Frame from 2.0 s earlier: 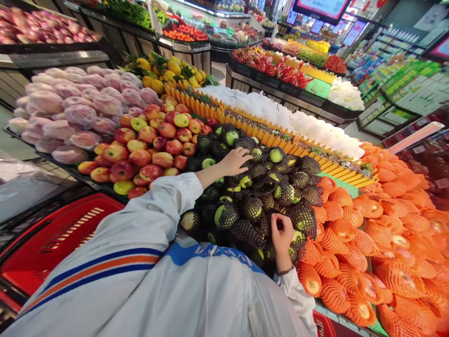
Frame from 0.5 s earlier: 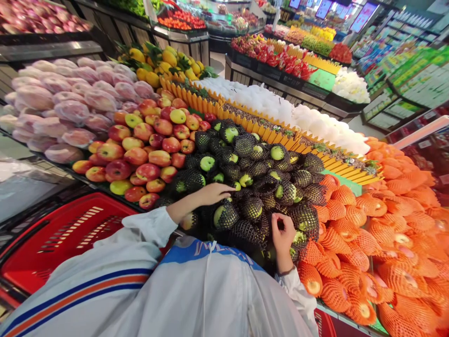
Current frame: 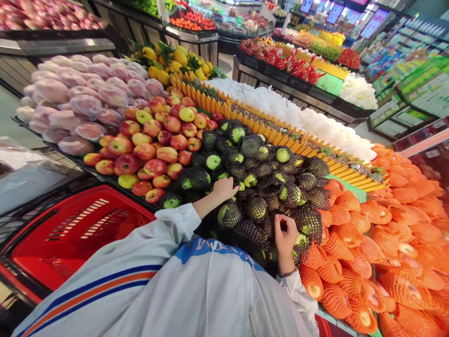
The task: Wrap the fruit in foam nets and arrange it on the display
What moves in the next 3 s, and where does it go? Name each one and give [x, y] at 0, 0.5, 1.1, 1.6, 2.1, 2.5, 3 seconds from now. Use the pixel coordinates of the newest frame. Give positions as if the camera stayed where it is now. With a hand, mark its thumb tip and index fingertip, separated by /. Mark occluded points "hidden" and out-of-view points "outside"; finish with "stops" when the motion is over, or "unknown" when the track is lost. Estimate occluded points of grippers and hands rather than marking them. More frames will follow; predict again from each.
green apple: [240, 186] [241, 186] [233, 180] [226, 176] [214, 170] [238, 226] [242, 233]
black foam net: hidden hidden hidden hidden [287, 231] [261, 237] [275, 253]
left hand: [238, 187]/[232, 183] [246, 190]/[234, 177] [231, 172]/[228, 175] unknown
right hand: [278, 217]/[276, 219] [278, 218]/[277, 219] [278, 218]/[276, 219] [279, 218]/[277, 219] [281, 221]/[279, 221] [249, 235]/[253, 229] [286, 256]/[279, 251]

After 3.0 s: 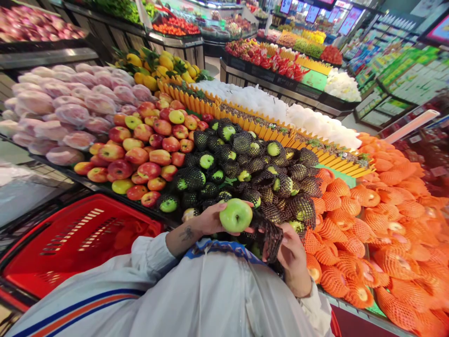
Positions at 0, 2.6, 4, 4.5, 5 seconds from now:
green apple: [236, 216] [242, 211] [253, 210] stops
black foam net: [270, 237] [251, 212] stops
left hand: [225, 204]/[249, 206] [246, 228]/[251, 192] [239, 179]/[240, 177] [251, 169]/[251, 165] [260, 174]/[263, 160]

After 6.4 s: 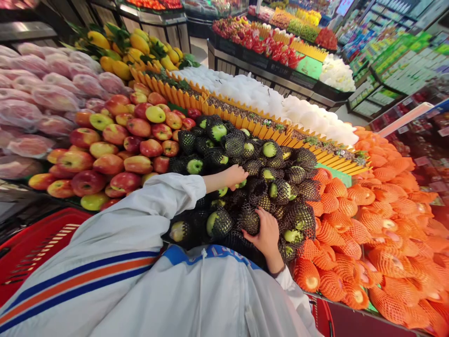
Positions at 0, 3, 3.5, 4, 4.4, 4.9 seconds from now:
green apple: [240, 182] [237, 289] [227, 281] [257, 281] [255, 270] [243, 176]
black foam net: hidden [246, 292] [227, 295] [245, 281] [256, 271] [247, 178]
left hand: [234, 187]/[243, 178] [236, 282]/[251, 283] [217, 261]/[237, 266] unknown
right hand: [244, 228]/[254, 210] [235, 283]/[238, 268] [236, 292]/[234, 259] [240, 311]/[260, 254] [236, 287]/[264, 248] [283, 213]/[299, 193]

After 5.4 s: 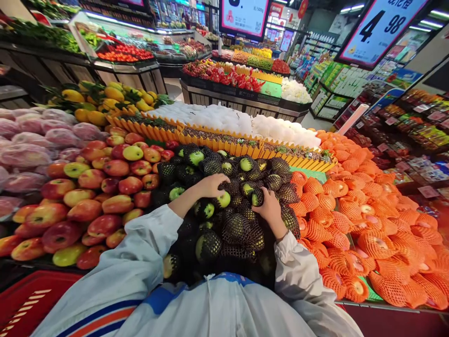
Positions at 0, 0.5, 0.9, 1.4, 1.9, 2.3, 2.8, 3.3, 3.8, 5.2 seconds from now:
green apple in black net: [257, 198] [233, 196] [233, 203] stops
green apple in black net: [212, 167] [216, 163] [229, 182] stops
green apple in black net: [196, 156] [196, 156] [196, 156] [197, 157] [216, 168] stops
green apple in black net: [137, 259] [137, 259] [137, 259] [137, 259] [137, 259] [137, 259] [137, 259] [139, 256] [142, 253] [209, 219]
left hand: [222, 192]/[229, 182] [220, 174]/[215, 157] [223, 189]/[235, 175] [202, 165]/[199, 150] [219, 176]/[216, 161] [203, 175]/[200, 159] [167, 232]/[168, 217] [155, 248]/[152, 233] [144, 262]/[138, 239] [211, 232]/[202, 212]
right hand: [253, 205]/[261, 188] [228, 208]/[233, 186] [259, 179]/[267, 163] [272, 169]/[278, 159] [244, 179]/[250, 165] [279, 184]/[286, 165] [277, 222]/[279, 202] [257, 211]/[261, 190] [219, 274]/[224, 246] [297, 274]/[297, 264]

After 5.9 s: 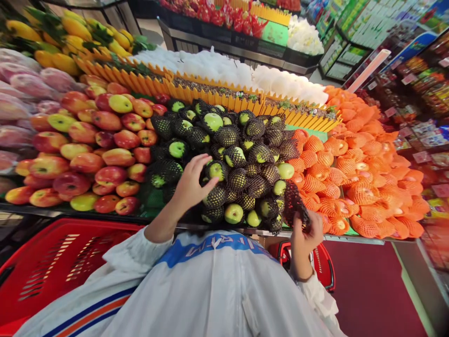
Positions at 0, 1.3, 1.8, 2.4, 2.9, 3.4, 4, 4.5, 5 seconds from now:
black foam net: hidden hidden [63, 263] [100, 213] hidden hidden [135, 274] hidden hidden
left hand: [220, 182]/[215, 161] [158, 202]/[160, 195] [81, 256]/[62, 256] [109, 208]/[104, 204] [249, 225]/[247, 225] [219, 208]/[226, 208] [89, 250]/[89, 256] unknown
right hand: [294, 215]/[295, 211] [249, 219]/[245, 213] [288, 206]/[290, 208] [258, 228]/[259, 230] [255, 227]/[254, 230] [261, 231]/[258, 231] [251, 185]/[255, 185] [268, 186]/[272, 191] [264, 202]/[258, 200]

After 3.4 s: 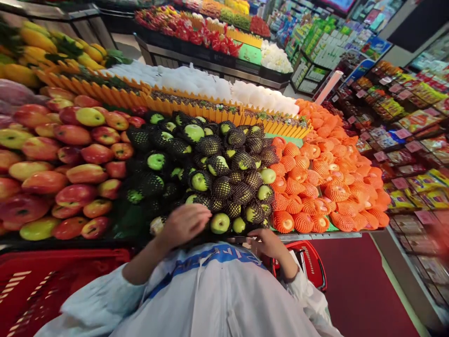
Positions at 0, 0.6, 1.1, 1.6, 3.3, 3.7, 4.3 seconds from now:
black foam net: hidden [104, 313] hidden hidden [289, 204] [287, 219] [235, 238]
green apple: hidden hidden hidden hidden hidden [274, 211] [228, 220]
left hand: [202, 218]/[209, 217] [39, 293]/[38, 301] unknown
right hand: [247, 238]/[245, 238] [233, 191]/[237, 191] [248, 190]/[254, 195] [245, 207]/[241, 206] [314, 208]/[309, 206] [296, 223]/[302, 234] [228, 251]/[227, 236]

